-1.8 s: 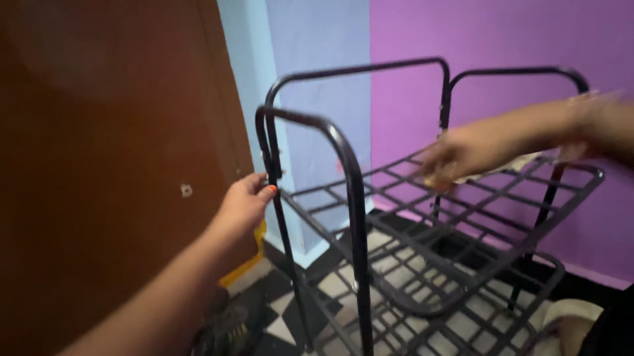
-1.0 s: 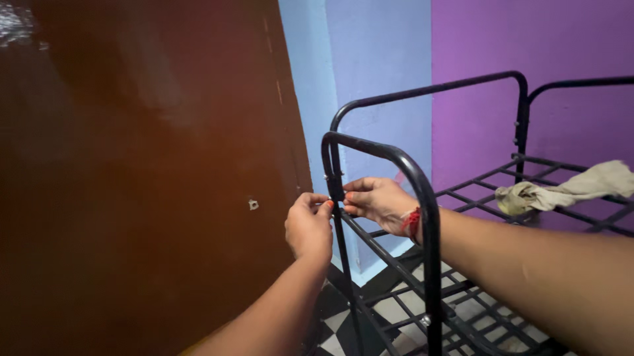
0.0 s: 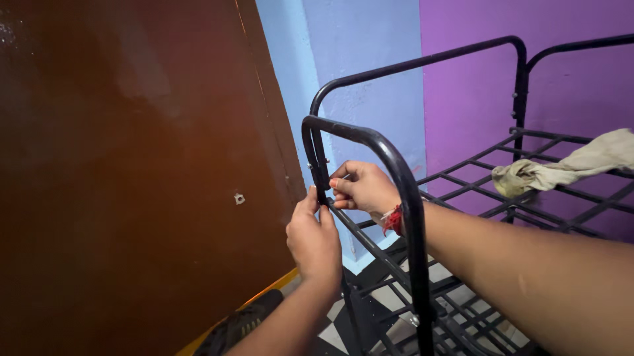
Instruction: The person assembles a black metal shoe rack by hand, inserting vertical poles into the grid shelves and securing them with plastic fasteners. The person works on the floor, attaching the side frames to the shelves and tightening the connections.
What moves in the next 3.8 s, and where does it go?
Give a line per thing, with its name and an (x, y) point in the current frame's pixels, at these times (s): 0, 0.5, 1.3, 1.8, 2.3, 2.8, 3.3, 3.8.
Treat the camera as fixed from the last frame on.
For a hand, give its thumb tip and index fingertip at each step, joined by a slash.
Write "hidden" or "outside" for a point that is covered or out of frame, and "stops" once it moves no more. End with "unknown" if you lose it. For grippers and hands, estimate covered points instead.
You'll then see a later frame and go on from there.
left hand: (321, 206)/(313, 188) (320, 205)/(315, 189) (318, 208)/(316, 193) (319, 211)/(315, 193) (322, 215)/(315, 192) (315, 208)/(309, 188) (302, 166)/(314, 168) (299, 163)/(328, 171)
right hand: (332, 181)/(331, 184) (339, 181)/(335, 184) (332, 183)/(328, 179) (331, 182)/(335, 185) (332, 186)/(329, 182) (332, 184)/(333, 188) (337, 179)/(332, 182) (337, 162)/(326, 162)

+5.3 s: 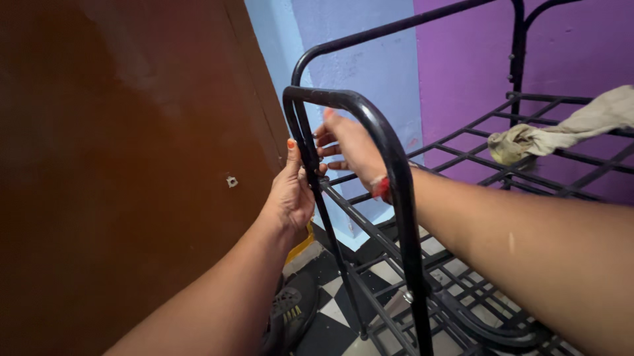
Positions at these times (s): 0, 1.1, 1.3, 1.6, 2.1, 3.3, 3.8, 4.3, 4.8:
right hand: (321, 123)/(316, 141) (323, 124)/(318, 135) (317, 128)/(314, 135) (314, 134)/(312, 138) (313, 135)/(312, 136) (314, 136)/(313, 134) (310, 136)/(310, 140) (314, 133)/(314, 138) (317, 139)/(316, 140)

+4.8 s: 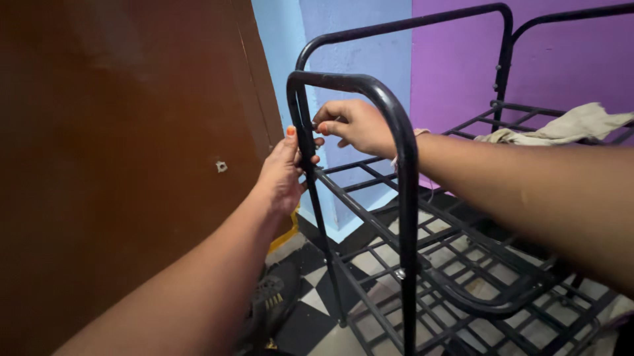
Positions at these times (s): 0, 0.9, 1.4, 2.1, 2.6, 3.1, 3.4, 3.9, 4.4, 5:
black metal shoe rack: (441, 196) (438, 193) (438, 193) (478, 244) (480, 241) (477, 241) (477, 241) (477, 240) (472, 240) (470, 237)
left hand: (293, 128)/(312, 135) (294, 170)/(307, 177) (321, 258)/(323, 252) (327, 289)/(327, 286) (331, 290)/(330, 290) (331, 288)/(330, 288) (333, 286)/(332, 287) (333, 291)/(332, 292) (343, 302)/(326, 286) (350, 275)/(341, 263)
right hand: (318, 127)/(317, 128) (330, 144)/(320, 131) (577, 351)/outside (349, 267)/(341, 266) (346, 275)/(348, 272) (345, 271)/(343, 271) (346, 270)/(346, 270) (349, 277)/(347, 279) (403, 246)/(396, 244) (563, 334)/(547, 313)

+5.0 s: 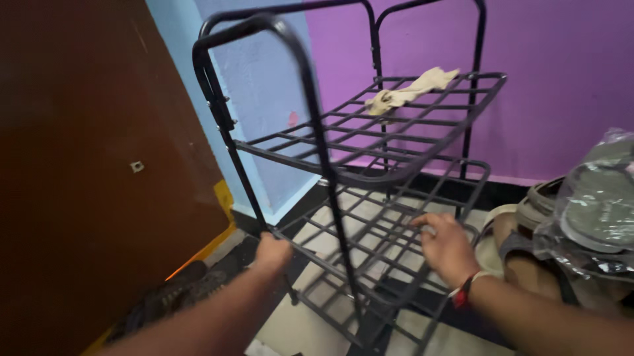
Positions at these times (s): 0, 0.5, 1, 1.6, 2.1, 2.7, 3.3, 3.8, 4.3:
left hand: (285, 245)/(276, 239) (347, 316)/(339, 299) (341, 293)/(349, 297) (350, 313)/(350, 310) (340, 293)/(356, 296) (344, 291)/(352, 299) stops
right hand: (430, 232)/(420, 222) (439, 305)/(437, 314) (376, 262)/(368, 264) (369, 254)/(365, 260) (370, 277)/(363, 276) (364, 282)/(363, 284) stops

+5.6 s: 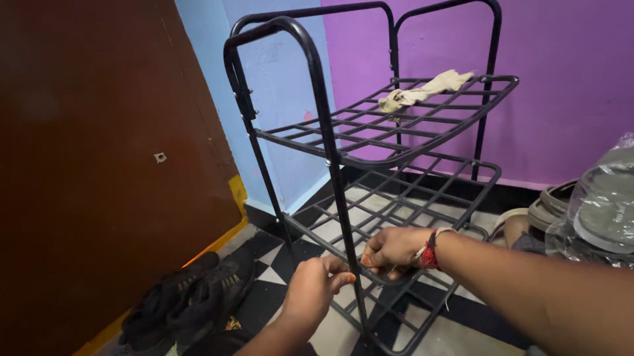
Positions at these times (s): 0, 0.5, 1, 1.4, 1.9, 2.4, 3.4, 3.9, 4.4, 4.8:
black metal shoe rack: (371, 173) (368, 174) (372, 177) (377, 171) (364, 171) stops
left hand: (354, 278)/(347, 276) outside/(355, 348) outside/(370, 346) outside/(370, 351) (374, 346)/(384, 347) (369, 342)/(377, 343) (371, 345)/(376, 344) (371, 347)/(373, 341) (368, 340)/(367, 334) (370, 343)/(376, 348)
right hand: (364, 259)/(367, 265) (435, 295)/(428, 300) (392, 337)/(386, 337) (388, 336)/(387, 339) (383, 326)/(388, 335) (381, 324)/(389, 332) (382, 323)/(388, 333) (388, 328)/(383, 329) stops

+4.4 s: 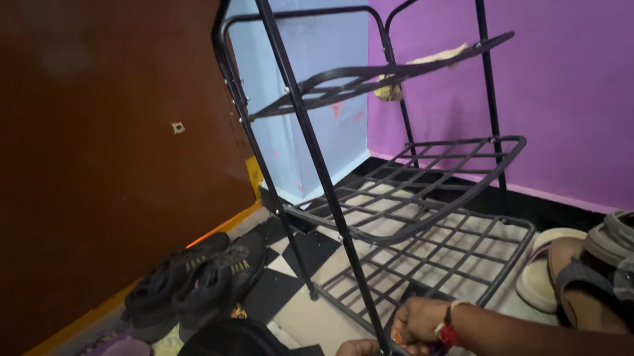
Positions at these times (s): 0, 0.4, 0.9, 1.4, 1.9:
left hand: (380, 351)/(379, 344) (381, 355)/outside stops

